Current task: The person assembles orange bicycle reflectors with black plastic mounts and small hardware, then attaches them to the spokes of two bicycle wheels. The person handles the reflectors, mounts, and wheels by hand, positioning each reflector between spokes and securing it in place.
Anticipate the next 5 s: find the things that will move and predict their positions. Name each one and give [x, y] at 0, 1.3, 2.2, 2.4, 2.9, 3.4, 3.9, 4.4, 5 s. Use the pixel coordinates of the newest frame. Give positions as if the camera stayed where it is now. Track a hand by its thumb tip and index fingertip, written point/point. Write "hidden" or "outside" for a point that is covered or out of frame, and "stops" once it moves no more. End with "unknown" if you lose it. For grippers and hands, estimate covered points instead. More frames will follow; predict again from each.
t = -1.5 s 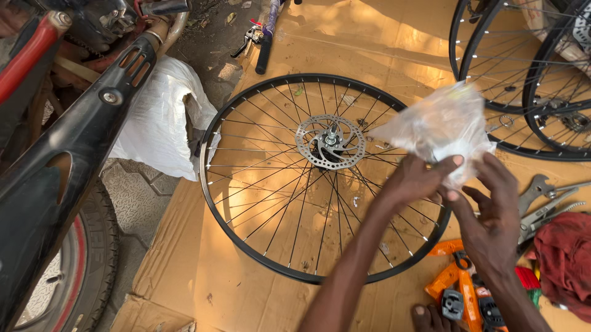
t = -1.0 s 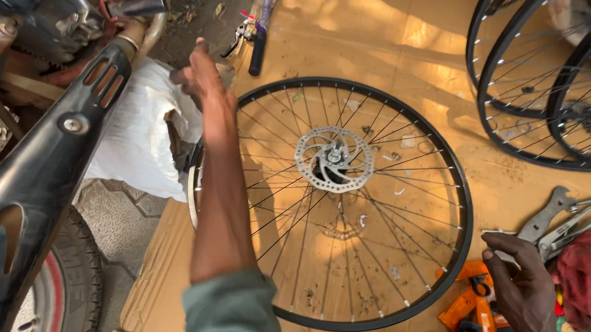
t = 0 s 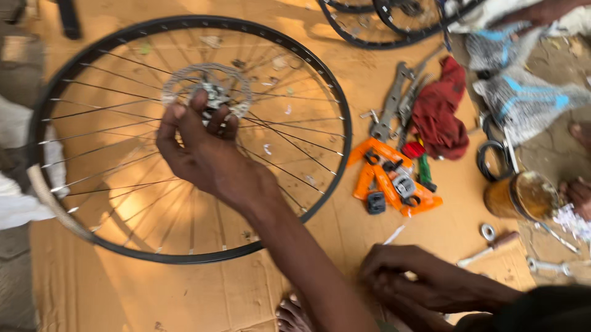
small clear hardware packet: hidden hidden [387, 165] [385, 159] [355, 173] [334, 179] [348, 180] [361, 186] [374, 162]
flat metal blade: hidden hidden [377, 141] [377, 141] [367, 141] [356, 141] [421, 132] [371, 154] [405, 139]
left hand: [175, 108]/[178, 108] [375, 177]/[358, 168] [375, 174]/[368, 170] [398, 176]/[376, 158] [362, 178]/[351, 174] [337, 185]/[326, 177] [344, 179]/[341, 174] [352, 178]/[353, 168] [372, 161]/[365, 160]
right hand: [380, 283]/[369, 281] [409, 142]/[407, 128] [395, 163]/[393, 154] [397, 166]/[399, 164] [374, 171]/[378, 160] [371, 170]/[375, 149] [404, 149]/[407, 150] [365, 184]/[364, 182] [388, 152]/[385, 143]

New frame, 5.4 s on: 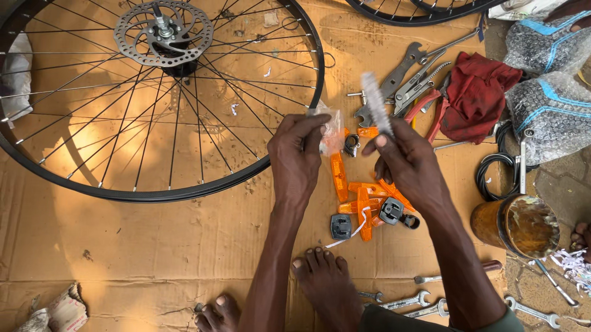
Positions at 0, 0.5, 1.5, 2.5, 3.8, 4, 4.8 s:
small clear hardware packet: [330, 129] [317, 92] [255, 70] [350, 74] [341, 146] [335, 145] [347, 182]
flat metal blade: [378, 109] [339, 123] [403, 84] [335, 69] stops
orange spoke reflector: [330, 138] [330, 138] [330, 138] hidden hidden hidden [352, 167]
black plastic ring mount: [351, 144] [351, 144] [351, 144] hidden hidden hidden [367, 160]
left hand: [317, 129]/[325, 114] [306, 110]/[318, 83] [240, 83]/[233, 41] [339, 134]/[341, 123] [330, 147]/[330, 146] [319, 144]/[321, 142] [332, 188]/[338, 170]
right hand: [379, 138]/[374, 130] [378, 139]/[364, 120] [422, 105]/[416, 93] [351, 89]/[347, 88] [355, 127]/[339, 132] [357, 131]/[340, 133] [361, 152]/[355, 147]

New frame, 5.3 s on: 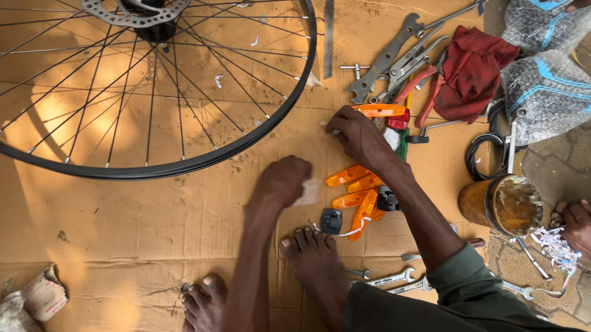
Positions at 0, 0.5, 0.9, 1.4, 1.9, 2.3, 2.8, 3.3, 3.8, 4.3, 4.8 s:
small clear hardware packet: [307, 192] [190, 192] stops
white reflector with black back: [392, 138] [392, 138] [392, 138] [392, 138] [392, 145] [322, 139] [302, 132] [301, 139] [296, 145] [316, 148] hidden
red reflector with black back: [398, 121] [398, 121] [398, 121] [398, 121] [398, 121] [398, 121] [398, 121] [398, 121] [398, 119] [356, 128] [305, 140]
black plastic ring mount: [366, 143] [374, 147] [375, 149] [434, 128] [398, 134] [367, 140] [342, 132] [374, 151] [405, 169] [405, 169] [428, 158]
left hand: [292, 187]/[305, 178] [168, 171]/[156, 166] [262, 183]/[250, 193] [293, 166]/[286, 167] [307, 157]/[300, 158] [313, 122]/[327, 116] [281, 120]/[302, 109] [292, 126]/[301, 117] [293, 128]/[302, 124] [314, 130]/[325, 127] [279, 123]/[312, 121]
right hand: [336, 136]/[327, 128] [373, 133]/[369, 121] [376, 157]/[372, 140] [431, 102]/[433, 103] [387, 157]/[390, 134] [366, 116]/[352, 115] [342, 142]/[336, 124] [375, 132]/[372, 127] [387, 131]/[402, 105] [396, 139]/[395, 128] [412, 161]/[417, 156]

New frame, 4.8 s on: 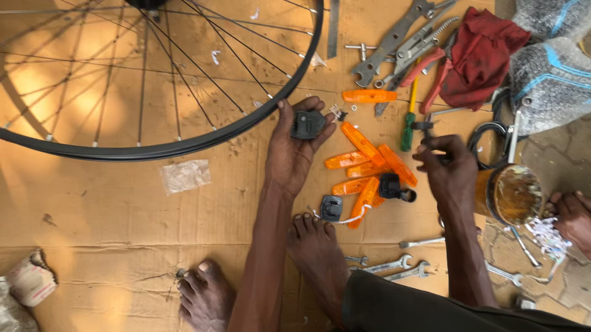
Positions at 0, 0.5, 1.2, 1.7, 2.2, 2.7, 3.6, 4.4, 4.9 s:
red reflector with black back: [307, 124] [309, 119] [310, 120] [316, 126] [313, 143] [317, 141] [380, 140] [447, 154] [447, 154]
black plastic ring mount: [431, 146] [351, 128] [326, 144] [337, 144] [324, 156] [330, 157] [371, 129] hidden hidden
black plastic ring mount: hidden hidden hidden hidden hidden hidden hidden [353, 130] [336, 134]
left hand: [280, 104]/[315, 103] [282, 105]/[314, 95] [291, 109]/[302, 101] [304, 111]/[315, 102] [293, 97]/[322, 104] [293, 96]/[318, 98] [290, 100]/[309, 105] [298, 112]/[299, 115] [295, 116]/[299, 103]
right hand: [415, 148]/[420, 143] [370, 124]/[354, 129] [325, 156]/[327, 135] [319, 158]/[330, 118] [306, 173]/[311, 130] [310, 159]/[315, 123] [363, 143]/[374, 123] [356, 145]/[341, 112] [332, 150]/[340, 121]

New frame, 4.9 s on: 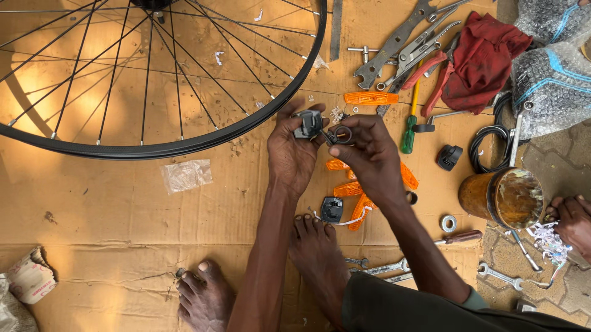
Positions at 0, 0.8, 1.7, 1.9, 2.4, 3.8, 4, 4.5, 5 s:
white reflector with black back: [308, 124] [312, 150] [335, 129] [330, 129] [309, 128] [331, 151] [339, 156] [349, 157] [402, 150]
black plastic ring mount: [338, 136] [338, 145] [344, 141] [338, 145] [326, 156] [343, 157] [351, 164] [363, 162] [407, 155]
left hand: [297, 117]/[301, 104] [283, 99]/[325, 126] [320, 111]/[336, 130] [312, 109]/[335, 114] [284, 106]/[319, 125] [321, 115]/[341, 122] [334, 125]/[348, 130] [346, 120]/[364, 134] [346, 124]/[332, 107]
right hand: [333, 152]/[342, 123] [341, 151]/[333, 133] [335, 153]/[344, 134] [330, 156]/[334, 134] [322, 170]/[324, 149] [320, 172]/[326, 132] [326, 179]/[331, 139] [336, 175]/[346, 139] [394, 163]/[400, 138]

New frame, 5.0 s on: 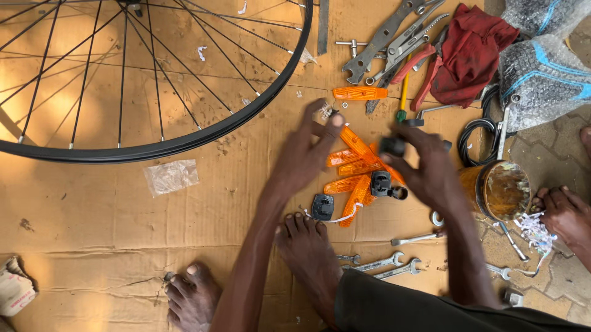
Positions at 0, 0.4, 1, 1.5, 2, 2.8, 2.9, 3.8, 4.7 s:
white reflector with black back: [392, 147] [442, 201] stops
square black-backed reflector: [322, 207] [322, 207] [322, 207] [323, 176] [325, 123] [322, 131] [327, 137] [303, 134] [294, 135]
square black-backed reflector: [380, 184] [380, 184] [380, 184] hidden hidden hidden hidden [305, 110] [311, 115]
black plastic ring mount: [397, 150] [430, 209] stops
black plastic ring mount: [398, 193] [398, 193] [398, 193] [398, 193] [398, 193] [398, 193] [398, 193] [346, 135] [336, 140]
black plastic ring mount: [414, 123] [414, 123] [301, 125] [290, 123] hidden hidden hidden hidden hidden
left hand: [336, 120]/[321, 103] [310, 124]/[306, 121] [275, 105]/[311, 104] [263, 105]/[293, 97] [310, 117]/[329, 108] [303, 111]/[325, 108] [310, 110]/[332, 107] [281, 106]/[305, 99] [316, 126]/[306, 96]
right hand: [384, 159]/[390, 134] [416, 138]/[416, 115] [350, 130]/[350, 116] [328, 188]/[323, 167] [343, 133]/[333, 124] [383, 152]/[386, 125] [384, 159]/[386, 136] [370, 129]/[347, 127] [345, 147]/[339, 139]

